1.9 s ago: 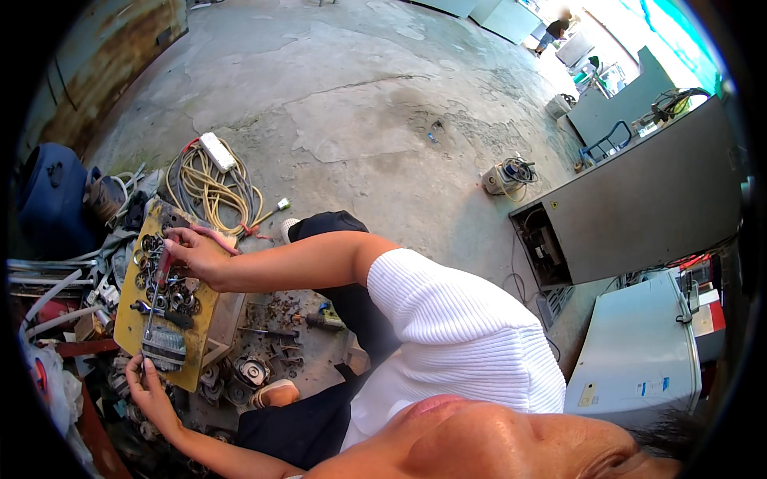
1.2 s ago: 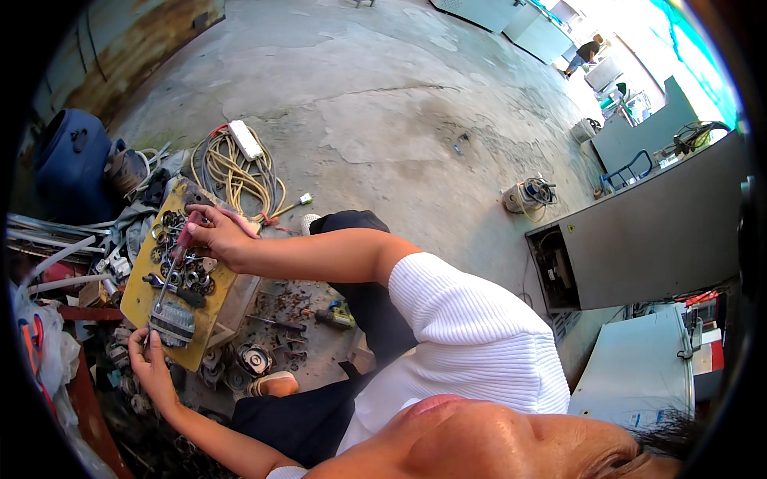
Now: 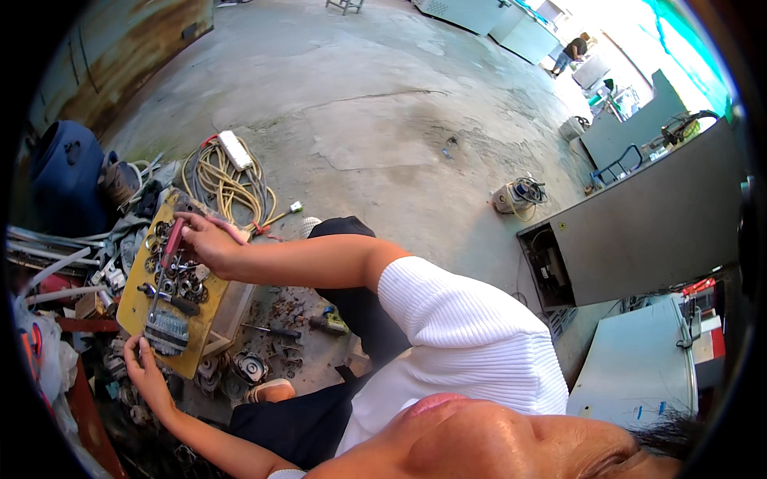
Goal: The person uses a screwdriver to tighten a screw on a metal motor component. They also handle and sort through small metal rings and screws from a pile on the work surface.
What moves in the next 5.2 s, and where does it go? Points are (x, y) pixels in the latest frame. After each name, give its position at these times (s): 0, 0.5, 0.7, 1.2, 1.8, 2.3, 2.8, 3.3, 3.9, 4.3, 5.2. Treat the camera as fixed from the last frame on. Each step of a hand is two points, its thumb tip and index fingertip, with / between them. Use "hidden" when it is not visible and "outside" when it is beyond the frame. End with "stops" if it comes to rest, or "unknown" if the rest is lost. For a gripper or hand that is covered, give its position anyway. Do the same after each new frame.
red-handled screwdriver: (164, 268) (170, 263) (166, 267) (164, 271) (172, 257) (173, 262) (175, 198) (206, 233) (203, 238) stops
long silver screw: hidden hidden hidden hidden hidden hidden hidden hidden (177, 257) (150, 314) hidden
right hand: (182, 227)/(175, 216) (177, 227)/(177, 217) (175, 230)/(176, 218) (175, 231)/(176, 220) (181, 224)/(183, 213) (187, 223)/(187, 214) (192, 173)/(200, 167) (221, 231)/(224, 208) (183, 252)/(182, 245) (160, 314)/(154, 307) (156, 312)/(154, 307)

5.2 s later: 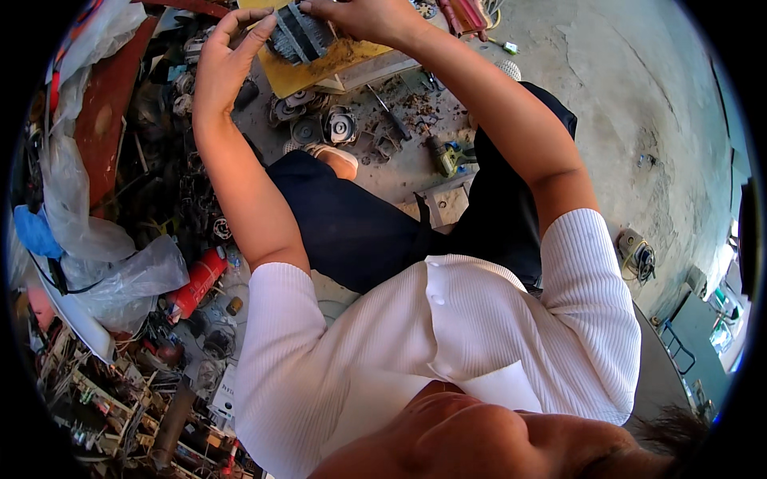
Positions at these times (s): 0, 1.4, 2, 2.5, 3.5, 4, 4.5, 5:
long silver screw: hidden hidden hidden hidden (313, 1) outside outside outside
left hand: (266, 21)/(267, 13) (269, 21)/(270, 14) (268, 20)/(272, 18) (273, 22)/(272, 17) (300, 9)/outside (288, 3)/outside (283, 10)/outside (285, 9)/(281, 0)
right hand: (308, 3)/outside outside (312, 7)/outside (312, 6)/outside (324, 1)/outside outside outside outside

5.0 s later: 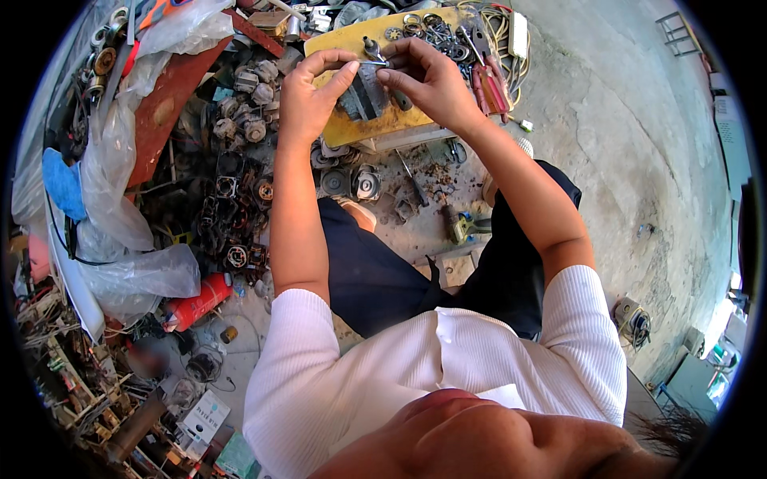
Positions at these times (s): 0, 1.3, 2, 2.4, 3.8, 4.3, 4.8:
red-handled screwdriver: (483, 63) (483, 63) (483, 63) hidden (465, 32) (448, 60) (439, 60)
long silver screw: (373, 63) (379, 63) (410, 56) hidden hidden hidden hidden
left hand: (355, 69)/(352, 59) (363, 66)/(360, 58) (390, 57)/(386, 48) (357, 52)/(345, 36) (368, 94)/(348, 61) (362, 64)/(353, 57) (357, 60)/(356, 68)
right hand: (385, 68)/(384, 62) (390, 66)/(393, 63) (410, 66)/(413, 58) (450, 58)/(464, 47) (494, 46)/(485, 47) (481, 59)/(469, 58) (469, 59)/(458, 59)

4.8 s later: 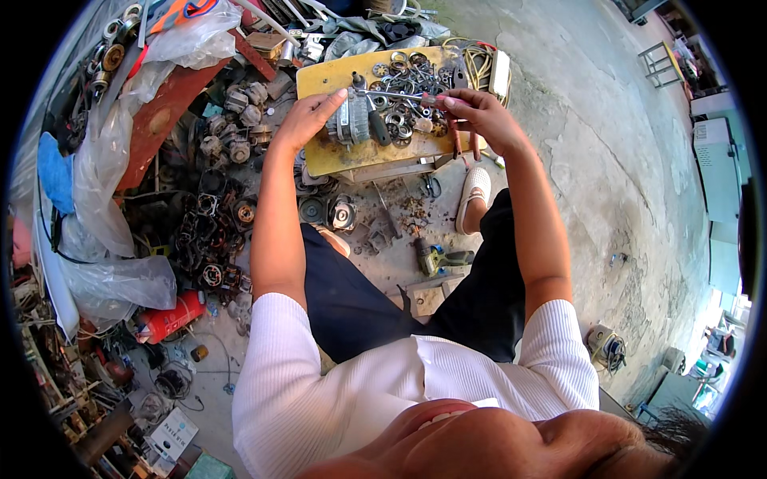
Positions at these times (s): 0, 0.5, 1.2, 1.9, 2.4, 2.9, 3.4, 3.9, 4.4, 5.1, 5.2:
red-handled screwdriver: (419, 98) (416, 94) (414, 84) (411, 86) (410, 87) (409, 81) (394, 79) (400, 79) (399, 80) (405, 84) (408, 85)
left hand: (344, 93)/(342, 100) (359, 135)/(330, 89) (362, 142)/(327, 91) (361, 143)/(328, 92) (357, 142)/(325, 92) (349, 138)/(326, 93) (336, 132)/(314, 92) (328, 113)/(312, 91) (326, 105)/(310, 93) (333, 106)/(317, 96) (335, 106)/(318, 95)
right hand: (447, 99)/(438, 98) (450, 85)/(440, 94) (464, 79)/(457, 70) (460, 80)/(456, 73) (459, 82)/(456, 74) (447, 79)/(448, 66) (434, 73)/(435, 66) (437, 69)/(437, 64) (439, 70)/(437, 62) (443, 77)/(443, 69) (443, 78)/(443, 69)

